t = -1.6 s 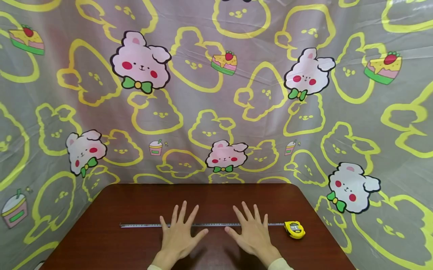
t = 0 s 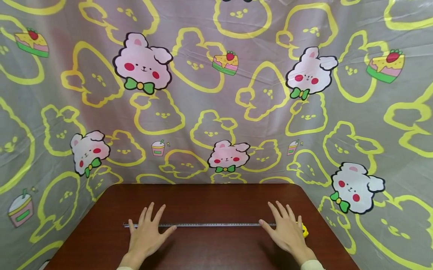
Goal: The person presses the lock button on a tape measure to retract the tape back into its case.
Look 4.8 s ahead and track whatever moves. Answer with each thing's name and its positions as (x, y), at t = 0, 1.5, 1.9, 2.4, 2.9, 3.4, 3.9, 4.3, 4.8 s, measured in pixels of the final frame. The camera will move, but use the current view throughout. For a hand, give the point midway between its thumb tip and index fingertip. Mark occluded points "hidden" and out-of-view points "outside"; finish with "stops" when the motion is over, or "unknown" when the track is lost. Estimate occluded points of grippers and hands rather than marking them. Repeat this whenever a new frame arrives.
yellow tape measure: (303, 231) (296, 228) (296, 228) (296, 229) (298, 228) (300, 222) (306, 212) (310, 208) (307, 204)
left hand: (169, 216) (130, 223) (131, 224) (129, 224) (127, 220) (122, 213) (120, 203) (120, 198) (117, 196)
right hand: (264, 211) (292, 225) (292, 226) (292, 226) (294, 226) (295, 219) (299, 208) (302, 203) (300, 199)

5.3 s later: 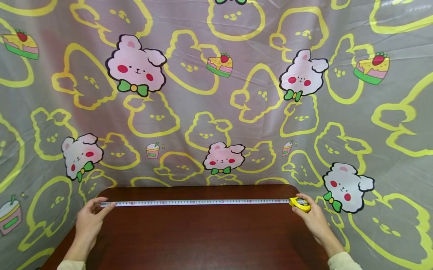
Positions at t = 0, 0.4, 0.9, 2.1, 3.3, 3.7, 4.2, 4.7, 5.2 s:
yellow tape measure: (300, 204) (299, 204) (296, 205) (288, 207) (281, 208) (278, 208) (275, 209) (271, 208) (267, 211)
left hand: (110, 202) (110, 203) (113, 202) (123, 205) (133, 207) (135, 207) (140, 208) (146, 207) (151, 207)
right hand: (294, 201) (293, 201) (290, 202) (282, 204) (273, 205) (271, 205) (267, 206) (264, 206) (258, 208)

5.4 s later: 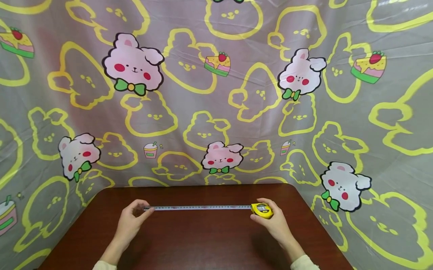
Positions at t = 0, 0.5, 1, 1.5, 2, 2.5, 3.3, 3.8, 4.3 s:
yellow tape measure: (262, 210) (257, 211) (254, 212) (250, 213) (247, 214) (244, 215) (239, 216) (235, 217) (233, 217)
left hand: (151, 207) (154, 209) (158, 209) (164, 209) (167, 210) (168, 210) (177, 211) (181, 212) (186, 213)
right hand: (254, 208) (249, 209) (246, 210) (243, 210) (239, 211) (237, 212) (231, 213) (227, 214) (223, 216)

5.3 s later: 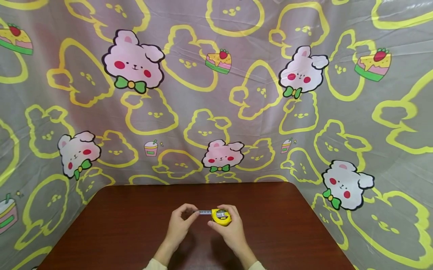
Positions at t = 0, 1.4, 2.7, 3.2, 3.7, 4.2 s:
yellow tape measure: (221, 217) (213, 218) (215, 226) stops
right hand: (212, 215) (204, 217) (207, 226) stops

